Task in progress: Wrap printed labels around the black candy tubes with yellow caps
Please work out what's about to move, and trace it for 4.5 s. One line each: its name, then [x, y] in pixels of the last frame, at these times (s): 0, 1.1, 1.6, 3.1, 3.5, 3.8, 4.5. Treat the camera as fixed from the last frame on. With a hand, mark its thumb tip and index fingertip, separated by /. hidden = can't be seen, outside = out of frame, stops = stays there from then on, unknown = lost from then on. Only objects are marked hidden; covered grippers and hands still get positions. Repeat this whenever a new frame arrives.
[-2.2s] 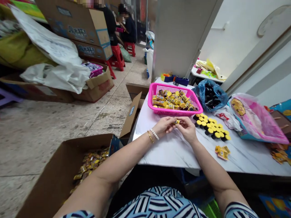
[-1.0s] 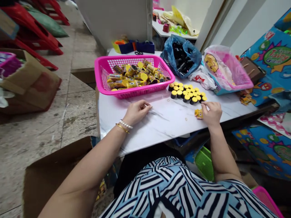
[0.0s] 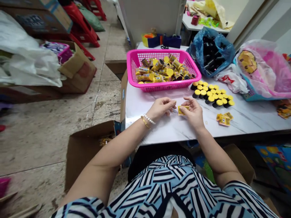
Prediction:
yellow printed label sleeve: [183, 110] [179, 110] [180, 109] [167, 100] [166, 99] [167, 100] [170, 91]
yellow printed label sleeve: hidden hidden [220, 118] [186, 110] [179, 113] [181, 109] [181, 109]
small stack of yellow printed labels: hidden hidden [220, 118] [186, 110] [179, 113] [181, 109] [181, 109]
left hand: [180, 103]/[175, 106] [176, 109]/[181, 108] [174, 107]/[179, 104] [166, 91]/[167, 96] [165, 90]/[167, 95] [167, 91]/[168, 96] [169, 93]/[164, 91]
right hand: [179, 107]/[184, 99] [227, 120]/[230, 124] [220, 118]/[224, 121] [186, 109]/[186, 104] [181, 110]/[181, 112] [184, 109]/[178, 104] [168, 95]/[167, 97]

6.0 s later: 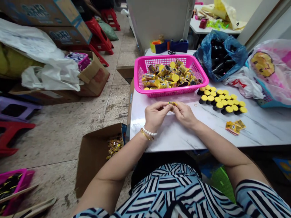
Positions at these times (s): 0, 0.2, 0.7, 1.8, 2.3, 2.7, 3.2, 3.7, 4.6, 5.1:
black candy tube with yellow cap: hidden hidden hidden [204, 110] [193, 106] [180, 106] [180, 105] [167, 105] [172, 110] [172, 110]
yellow printed label sleeve: [172, 105] [170, 106] [174, 107] [174, 109] [175, 107] [171, 106] [173, 105] [163, 105] [171, 110] [171, 109]
left hand: [172, 105]/[171, 104] [171, 104]/[170, 106] [174, 107]/[175, 107] [174, 107]/[175, 107] [173, 106]/[174, 106] [172, 105]/[172, 104] [169, 101]/[171, 104] [170, 108]/[170, 103] [171, 103]/[172, 109] [170, 98]/[173, 110]
right hand: [172, 105]/[172, 110] [186, 96]/[191, 98] [196, 102]/[197, 99] [200, 113]/[199, 109] [195, 108]/[195, 101] [181, 106]/[184, 102] [177, 108]/[183, 103] [173, 109]/[167, 101] [174, 113]/[172, 106] [173, 110]/[174, 106]

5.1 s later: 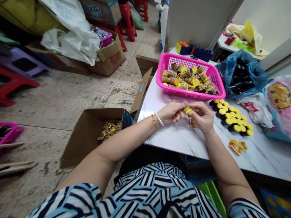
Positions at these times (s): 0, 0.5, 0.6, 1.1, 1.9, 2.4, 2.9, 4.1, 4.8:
black candy tube with yellow cap: [187, 111] [203, 90] hidden hidden hidden hidden hidden hidden hidden
yellow printed label sleeve: [186, 110] [203, 89] hidden hidden hidden hidden hidden hidden hidden
black candy tube with yellow cap: hidden hidden hidden [223, 112] [219, 121] [219, 121] [219, 121] [206, 115] [200, 111]
yellow printed label sleeve: [193, 123] [193, 123] [193, 123] [197, 121] [193, 109] [190, 104] [187, 105] [189, 110] [186, 104]
left hand: [190, 99]/[187, 111] [187, 96]/[187, 106] [189, 101]/[187, 107] [196, 121]/[194, 123] [194, 108]/[191, 106] [182, 96]/[182, 105] [187, 102]/[185, 103] [189, 107]/[188, 108] [185, 103]/[186, 103]
right hand: [189, 112]/[190, 108] [199, 97]/[201, 91] [207, 93]/[210, 85] [219, 114]/[222, 113] [195, 111]/[192, 113] [194, 102]/[190, 110] [185, 109]/[185, 109] [206, 117]/[207, 109] unknown

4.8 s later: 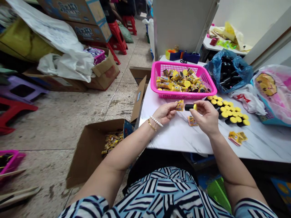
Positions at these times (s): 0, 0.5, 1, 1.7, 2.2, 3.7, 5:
black candy tube with yellow cap: [193, 109] [188, 106] [185, 105] [182, 108] [182, 106] [180, 108] [181, 112]
yellow printed label sleeve: [180, 105] [180, 106] [180, 105] [180, 108] [180, 107] [181, 107] [183, 111]
left hand: [179, 104]/[180, 104] [179, 103]/[179, 103] [179, 101]/[178, 103] [183, 108]/[184, 105] [187, 109]/[185, 105] [183, 106]/[182, 106] [185, 103]/[183, 112]

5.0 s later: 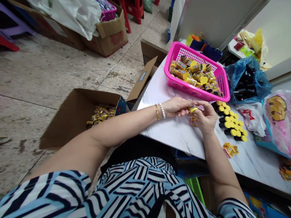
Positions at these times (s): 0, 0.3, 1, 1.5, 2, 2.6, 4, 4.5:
black candy tube with yellow cap: [193, 109] [192, 109] [213, 82] hidden hidden hidden hidden hidden
yellow printed label sleeve: [192, 108] [191, 109] [213, 81] hidden hidden hidden hidden hidden
black candy tube with yellow cap: hidden hidden hidden [220, 109] [213, 116] hidden [220, 118] [220, 118]
yellow printed label sleeve: [194, 121] [194, 121] [194, 121] [194, 121] [198, 120] [201, 107] [200, 110] [197, 109]
left hand: [199, 100]/[192, 109] [199, 100]/[192, 111] [196, 99]/[191, 97] [196, 120]/[194, 120] [196, 112]/[197, 113] [196, 100]/[192, 103] [199, 108]/[196, 105] [197, 108]/[195, 107]
right hand: [195, 110]/[197, 106] [194, 110]/[196, 105] [212, 85]/[216, 77] [218, 110]/[222, 109] [214, 117]/[217, 116] [205, 104]/[200, 110] [205, 109]/[200, 118] [199, 109]/[193, 114]

